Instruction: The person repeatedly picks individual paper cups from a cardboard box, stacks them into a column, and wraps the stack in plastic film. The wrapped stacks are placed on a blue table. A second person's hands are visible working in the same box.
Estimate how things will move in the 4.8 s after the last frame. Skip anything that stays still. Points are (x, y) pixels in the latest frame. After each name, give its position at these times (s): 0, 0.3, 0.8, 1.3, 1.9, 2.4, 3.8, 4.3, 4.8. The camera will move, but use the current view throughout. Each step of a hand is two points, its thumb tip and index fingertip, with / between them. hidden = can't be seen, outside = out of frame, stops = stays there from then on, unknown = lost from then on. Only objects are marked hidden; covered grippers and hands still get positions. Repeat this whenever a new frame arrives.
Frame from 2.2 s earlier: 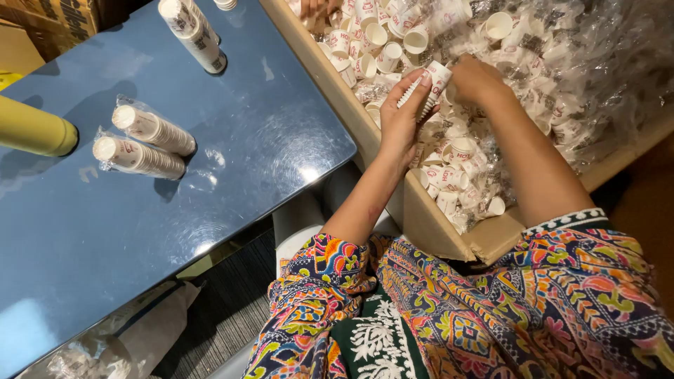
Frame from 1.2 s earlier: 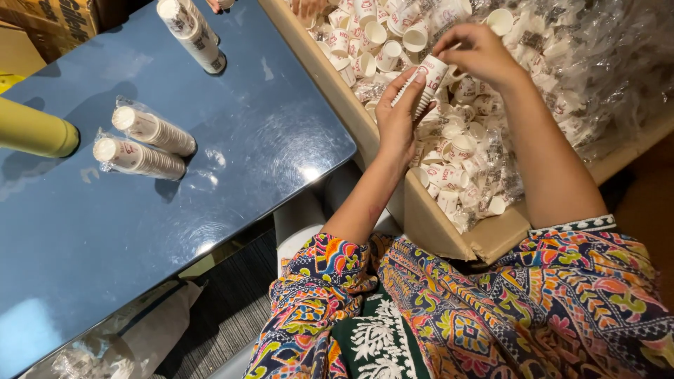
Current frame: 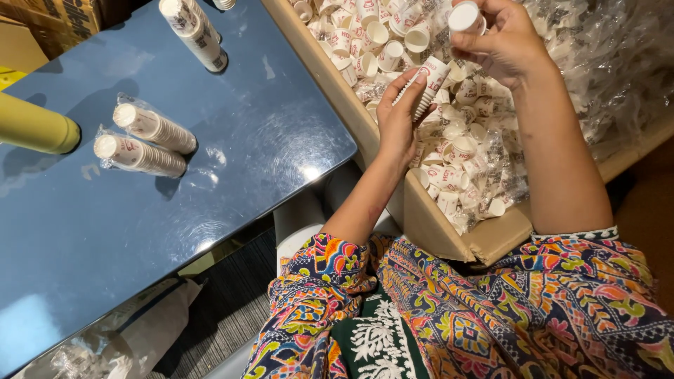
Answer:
stack of white paper cups: (423, 86) (425, 85) (425, 90) (447, 87) (435, 90) (434, 91) (434, 82) (426, 78) (433, 86)
white paper cup: (467, 19) (452, 35) (452, 44) hidden hidden hidden hidden hidden hidden
white paper cup: hidden hidden hidden hidden (468, 39) (446, 47) hidden hidden hidden
white paper cup: hidden hidden hidden hidden hidden hidden hidden (470, 11) (442, 49)
left hand: (419, 79)/(418, 72) (421, 78)/(419, 71) (422, 78)/(423, 68) (442, 83)/(446, 75) (431, 81)/(435, 70) (423, 80)/(429, 69) (416, 77)/(426, 65) (402, 73)/(414, 66) (414, 73)/(435, 72)
right hand: (454, 34)/(457, 9) (461, 26)/(454, 17) (457, 46)/(451, 25) (461, 22)/(447, 40) (460, 73)/(465, 35) (453, 54)/(440, 41) (451, 70)/(456, 52) (468, 16)/outside (442, 54)/(449, 40)

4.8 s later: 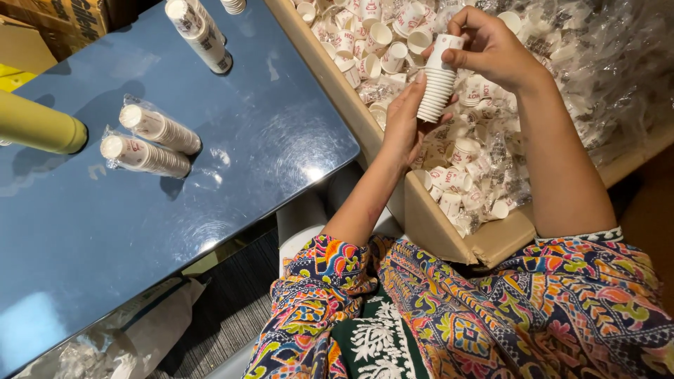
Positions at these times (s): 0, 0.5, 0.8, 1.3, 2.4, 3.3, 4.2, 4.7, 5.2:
stack of white paper cups: (437, 89) (441, 89) (440, 87) (441, 90) (445, 99) (449, 103) (444, 103) (450, 99) (458, 110)
left hand: (418, 76)/(439, 76) (425, 76)/(443, 76) (427, 76)/(443, 76) (425, 77)/(443, 75) (438, 77)/(452, 90) (444, 84)/(457, 95) (434, 76)/(453, 84) (441, 79)/(458, 89) (454, 90)/(460, 102)
right hand: (446, 58)/(453, 44) (460, 23)/(443, 47) (421, 90)/(421, 99) (464, 46)/(475, 45) (451, 130)/(453, 132) (449, 77)/(448, 59) (473, 33)/(460, 24) (468, 84)/(467, 76) (486, 35)/(479, 35)

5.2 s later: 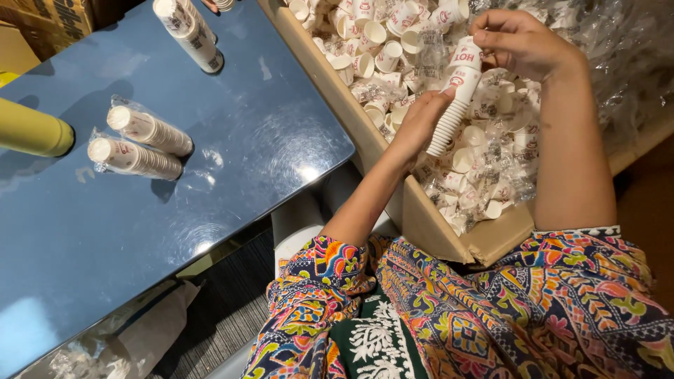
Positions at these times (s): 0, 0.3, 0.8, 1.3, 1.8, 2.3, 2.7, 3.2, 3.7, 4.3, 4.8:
stack of white paper cups: (453, 111) (447, 101) (448, 106) (450, 104) (465, 110) (463, 105) (483, 126) (480, 131) (480, 121) (465, 116) (456, 114)
white paper cup: hidden hidden (503, 50) (497, 38) (502, 70) hidden hidden hidden hidden hidden hidden
left hand: (449, 91)/(455, 102) (445, 81)/(456, 91) (449, 92)/(453, 96) (454, 96)/(450, 94) (470, 111)/(466, 104) (466, 109)/(456, 96) (480, 134)/(485, 110) (481, 128)/(488, 112) (480, 122)/(481, 109) (465, 105)/(461, 103) (456, 97)/(453, 99)
right hand: (480, 37)/(472, 36) (479, 54)/(462, 55) (507, 66)/(505, 33) (506, 48)/(499, 16) (510, 73)/(475, 60) (480, 94)/(450, 85) (418, 101)/(412, 100) (385, 128)/(387, 111) (417, 90)/(416, 81) (389, 114)/(385, 96) (485, 42)/(474, 28)

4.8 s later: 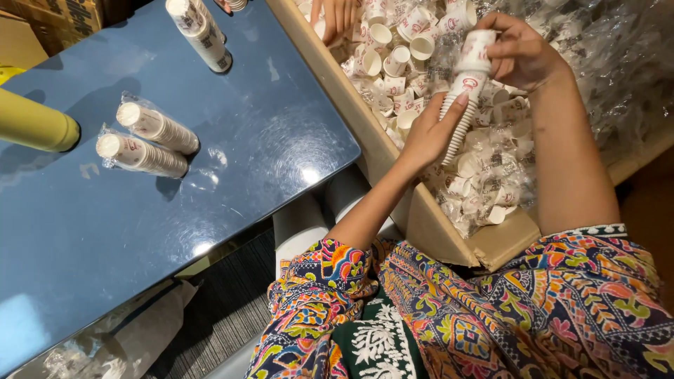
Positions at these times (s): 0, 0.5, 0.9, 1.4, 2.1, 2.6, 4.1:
stack of white paper cups: (461, 116) (452, 101) (449, 101) (447, 93) (447, 94) (457, 102) (403, 84)
left hand: (462, 99)/(459, 101) (448, 90)/(446, 74) (444, 89)/(444, 74) (440, 81)/(441, 66) (440, 83)/(442, 69) (453, 89)/(455, 80) (407, 93)/(394, 61)
right hand: (492, 44)/(481, 30) (452, 84)/(450, 75) (442, 78)/(454, 76) (435, 98)/(439, 93) (421, 88)/(415, 93) (469, 72)/(469, 38) (463, 30)/(471, 17)

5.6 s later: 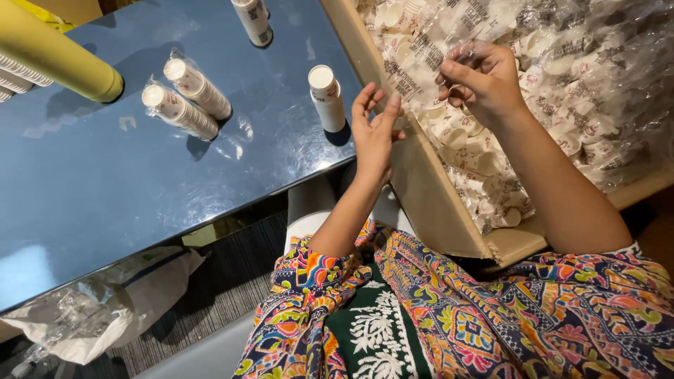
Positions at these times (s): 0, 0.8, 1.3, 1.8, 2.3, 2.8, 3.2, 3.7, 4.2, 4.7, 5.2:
stack of white paper cups: (327, 99) (327, 99) (327, 99) (327, 99) (327, 99) (327, 99) (327, 99) (317, 109) (271, 99) (304, 69) (307, 96)
clear plastic sleeve: (427, 65) (413, 165) (416, 166) (444, 130) (380, 57) (348, 60) (335, 78) (310, 99) (274, 95) (307, 66) (308, 85)
left hand: (394, 100)/(373, 86) (398, 113)/(397, 97) (376, 111)/(380, 104) (346, 102)/(352, 97) (303, 72)/(314, 76) (301, 85)/(309, 91) (321, 114)/(317, 122) (329, 125)/(323, 124) (337, 111)/(338, 108) (319, 118)/(297, 116) (333, 112)/(302, 88)
right hand: (447, 66)/(448, 65) (410, 117)/(404, 104) (421, 105)/(425, 100) (392, 73)/(387, 85) (356, 72)/(354, 55) (349, 71)/(355, 71) (353, 99)/(357, 102) (343, 97)/(350, 105) (331, 81)/(328, 93) (335, 78)/(341, 83) (308, 111)/(322, 65)

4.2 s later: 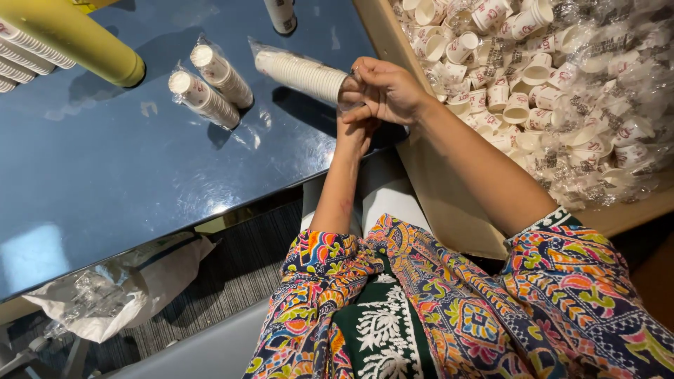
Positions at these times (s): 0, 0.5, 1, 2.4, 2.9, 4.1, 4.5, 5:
stack of white paper cups: (302, 76) (341, 46) (341, 75) (363, 94) (322, 49) (231, 88) stops
clear plastic sleeve: (300, 74) (338, 46) (338, 66) (362, 92) (323, 49) (231, 88) stops
left hand: (362, 96)/(364, 93) (344, 102)/(322, 98) (361, 96)/(332, 68) (346, 69)/(355, 70) (317, 62)/(347, 62) (394, 84)/(366, 76) (513, 133)/(521, 94) (504, 125)/(508, 83)
right hand: (363, 63)/(359, 75) (367, 60)/(372, 66) (339, 91)/(361, 43) (357, 95)/(363, 77) (357, 94)/(354, 72) (494, 48)/(515, 28) (471, 90)/(480, 59) (464, 98)/(455, 61)

